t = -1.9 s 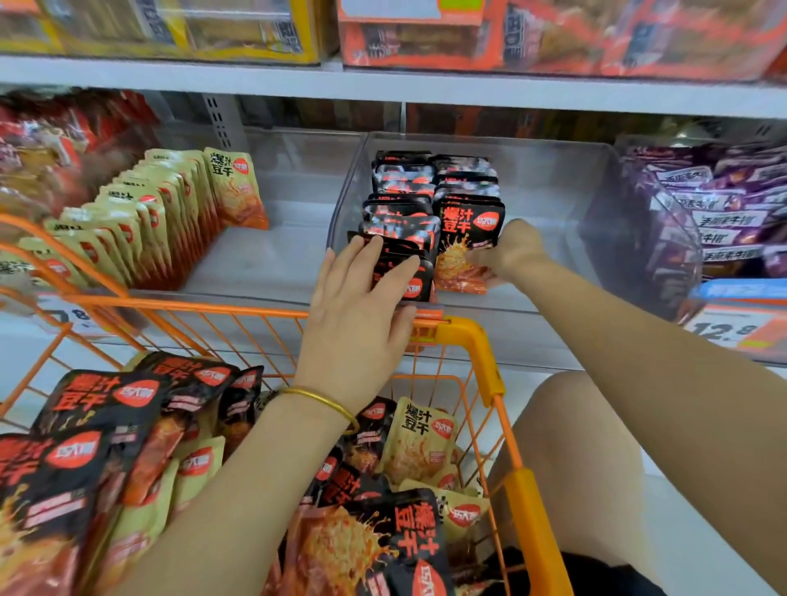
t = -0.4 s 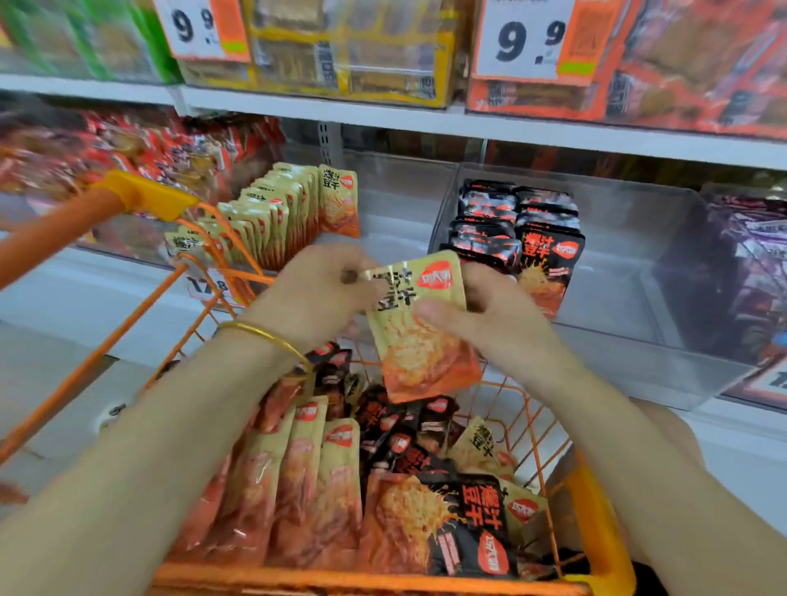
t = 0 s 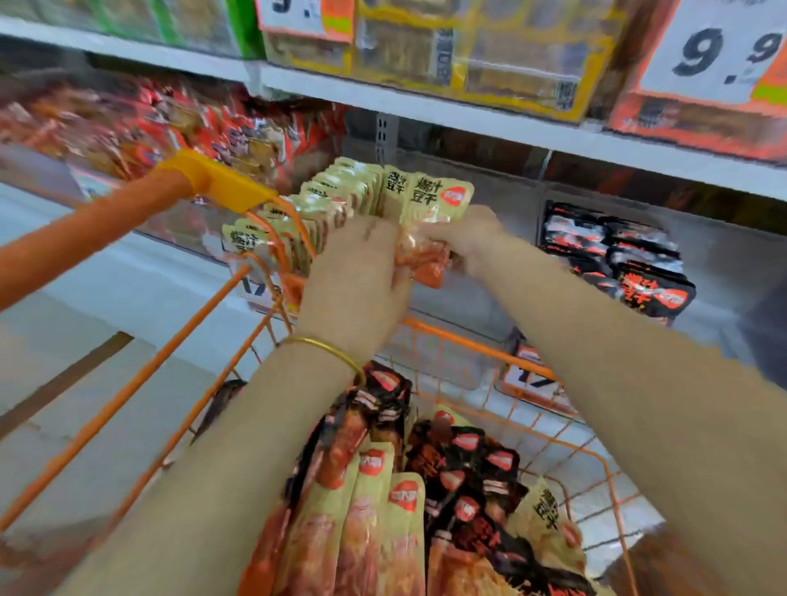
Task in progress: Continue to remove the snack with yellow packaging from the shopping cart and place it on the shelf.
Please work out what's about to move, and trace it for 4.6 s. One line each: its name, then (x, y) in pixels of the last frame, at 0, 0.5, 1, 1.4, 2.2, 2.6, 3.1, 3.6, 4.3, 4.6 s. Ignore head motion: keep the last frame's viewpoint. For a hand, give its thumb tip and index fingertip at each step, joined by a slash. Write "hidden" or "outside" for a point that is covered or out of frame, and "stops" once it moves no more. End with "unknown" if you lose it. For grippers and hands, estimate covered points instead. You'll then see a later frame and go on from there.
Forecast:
yellow snack packet: (430, 227) (405, 215) (399, 209) (397, 203) (397, 203) (397, 203) (397, 203) (397, 203) hidden hidden
yellow snack packet: (544, 522) (544, 522) (544, 522) (544, 522) (544, 522) (534, 507) (428, 290) (411, 228) (398, 220) (398, 212)
left hand: (405, 267)/(392, 245) (376, 294)/(370, 274) (373, 292)/(367, 269) (335, 274)/(352, 247) (427, 363)/(445, 353) (498, 389)/(492, 366) (425, 265)/(430, 275) (382, 290)/(371, 252) (374, 290)/(370, 256) (335, 265)/(350, 244)
right hand: (411, 231)/(421, 227) (392, 220)/(417, 217) (398, 220)/(442, 211) (375, 298)/(375, 283) (516, 507)/(506, 484) (539, 475)/(537, 463) (445, 259)/(445, 279) (403, 231)/(410, 234) (398, 220)/(417, 208) (393, 257)/(395, 244)

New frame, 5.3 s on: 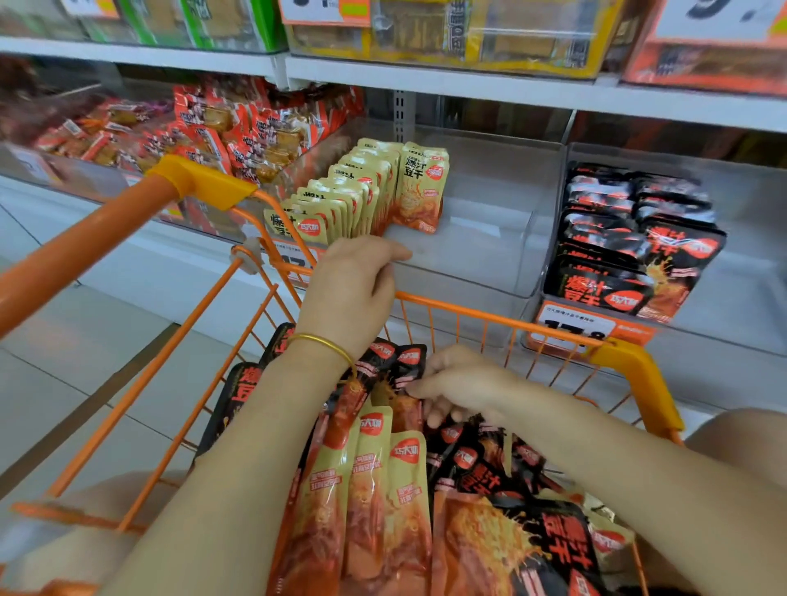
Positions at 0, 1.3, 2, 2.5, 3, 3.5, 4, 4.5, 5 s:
black snack packet: (403, 381) (672, 276) (662, 276) (703, 276) (703, 276) (703, 276) hidden hidden hidden
black snack packet: (514, 547) (514, 547) (514, 547) (514, 547) (527, 553) (636, 369) (685, 276) (664, 281) (687, 271)
left hand: (380, 265)/(405, 252) (637, 317)/(621, 270) (608, 325)/(607, 288) (534, 374)/(535, 366) (546, 399)/(551, 398) (613, 347)/(612, 349) (600, 337)/(618, 298) (591, 347)/(619, 310) (561, 364)/(576, 360)
right hand: (403, 388)/(418, 394) (671, 285)/(685, 282) (657, 286)/(710, 286) (574, 408)/(586, 408) (554, 522)/(562, 496) (683, 336)/(663, 338) (680, 300)/(710, 293) (653, 306)/(688, 317) (662, 304)/(689, 310)

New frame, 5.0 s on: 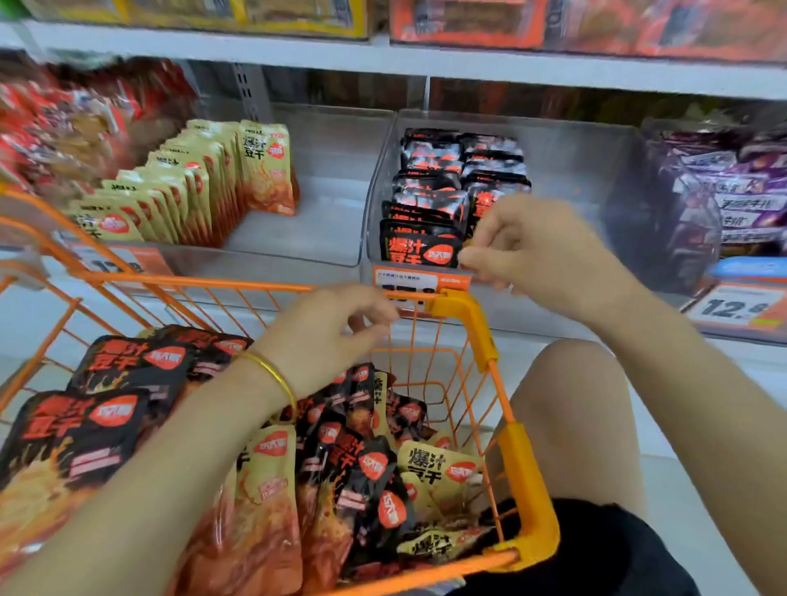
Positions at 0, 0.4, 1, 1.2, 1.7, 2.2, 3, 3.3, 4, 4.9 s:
yellow snack packet: (438, 474) (442, 480) (318, 249) (256, 159) (271, 186) (269, 177) stops
black snack packet: (209, 350) (209, 350) (209, 350) (209, 350) (209, 350) (209, 350) (190, 353) (249, 326) (514, 227) (500, 238)
left hand: (383, 326)/(396, 319) (371, 366)/(376, 362) (300, 244)/(299, 244) (200, 201)/(192, 180) (203, 267)/(194, 235) (167, 258)/(176, 219) (152, 246)/(177, 224) (246, 250)/(253, 226) (427, 276)/(427, 223) (355, 307)/(364, 284)
right hand: (454, 253)/(477, 255) (421, 456)/(442, 438) (320, 226)/(312, 224) (246, 162)/(248, 161) (260, 185)/(278, 187) (260, 185)/(300, 176) (203, 331)/(223, 324) (281, 290)/(290, 290) (523, 232)/(534, 218) (514, 244)/(542, 229)

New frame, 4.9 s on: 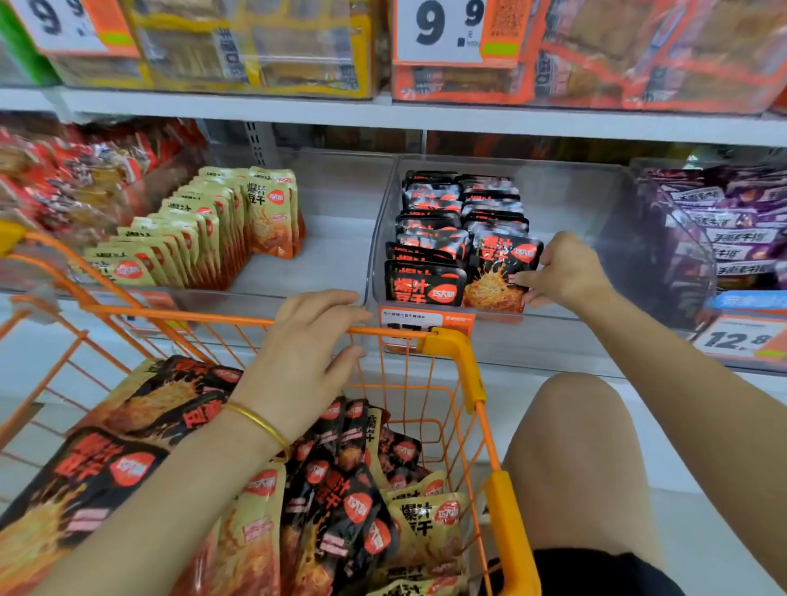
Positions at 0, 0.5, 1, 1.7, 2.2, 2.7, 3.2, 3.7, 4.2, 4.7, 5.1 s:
black snack packet: (334, 528) (334, 528) (321, 545) (392, 404) (522, 266) (504, 287) (500, 289) (500, 289) hidden hidden hidden
black snack packet: (371, 544) (371, 544) (371, 544) (371, 544) (371, 544) (371, 544) (371, 544) (379, 490) (524, 267) (507, 288) (509, 286)
left hand: (363, 348)/(371, 324) (317, 369)/(329, 353) (335, 394)/(346, 380) (386, 352)/(379, 353) (442, 321)/(448, 301) (425, 334)/(446, 312) (326, 377)/(335, 364) (370, 429)/(369, 419) (463, 299)/(464, 271) (453, 324)/(464, 295) (407, 354)/(416, 338)
right hand: (515, 279)/(542, 264) (355, 409)/(370, 404) (340, 516)/(369, 488) (409, 364)/(417, 361) (527, 274)/(540, 270) (511, 295)/(536, 292) (359, 435)/(382, 426) (377, 427)/(385, 409) (531, 270)/(550, 262) (510, 290)/(534, 282) (538, 259)/(566, 239)

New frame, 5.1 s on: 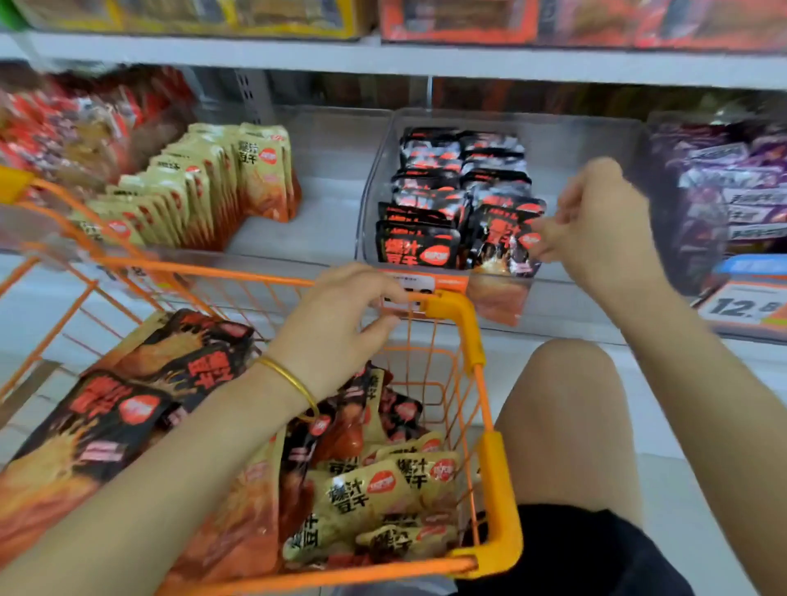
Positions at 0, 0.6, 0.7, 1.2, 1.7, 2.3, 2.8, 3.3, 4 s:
yellow snack packet: (357, 498) (374, 433) (372, 397) (255, 154) (275, 182) (259, 182) stops
yellow snack packet: hidden hidden hidden hidden hidden hidden (399, 448) (406, 455) (277, 292)
left hand: (394, 317)/(404, 301) (362, 343)/(360, 359) (353, 321)/(350, 347) (200, 216)/(198, 197) (201, 257)/(214, 252) (218, 258)/(220, 247) (287, 294)/(298, 282) (289, 307)/(306, 294) (276, 276)/(275, 286)
right hand: (535, 221)/(565, 198) (358, 400)/(375, 393) (355, 333)/(372, 336) (238, 154)/(242, 142) (266, 185)/(294, 171) (233, 199)/(233, 186) unknown

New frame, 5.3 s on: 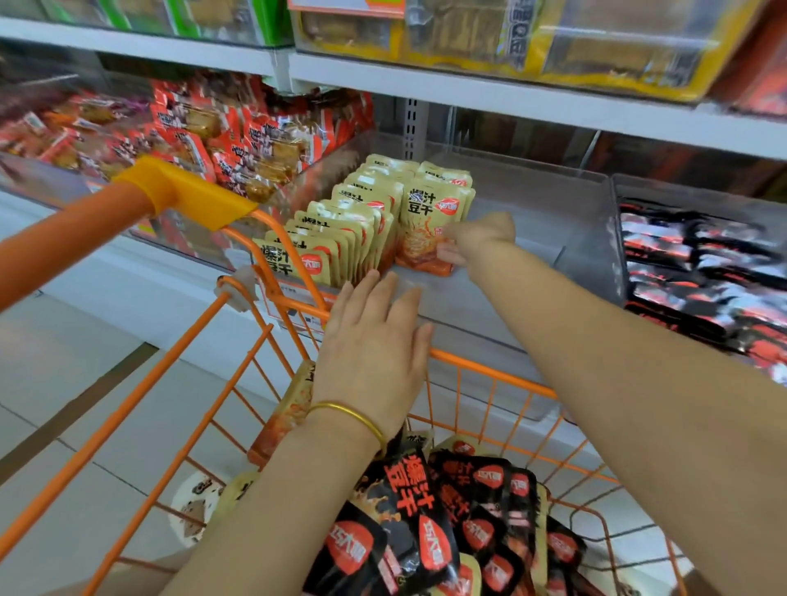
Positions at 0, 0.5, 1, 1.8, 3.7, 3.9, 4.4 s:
yellow snack packet: hidden hidden (556, 594) (458, 230) (426, 225) stops
yellow snack packet: outside outside outside hidden outside (642, 580) (515, 243)
left hand: (422, 322)/(408, 301) (539, 411)/(526, 377) (592, 434)/(564, 398) (413, 318)/(397, 281) (605, 458)/(605, 438) (577, 404)/(574, 370) (419, 301)/(403, 264)

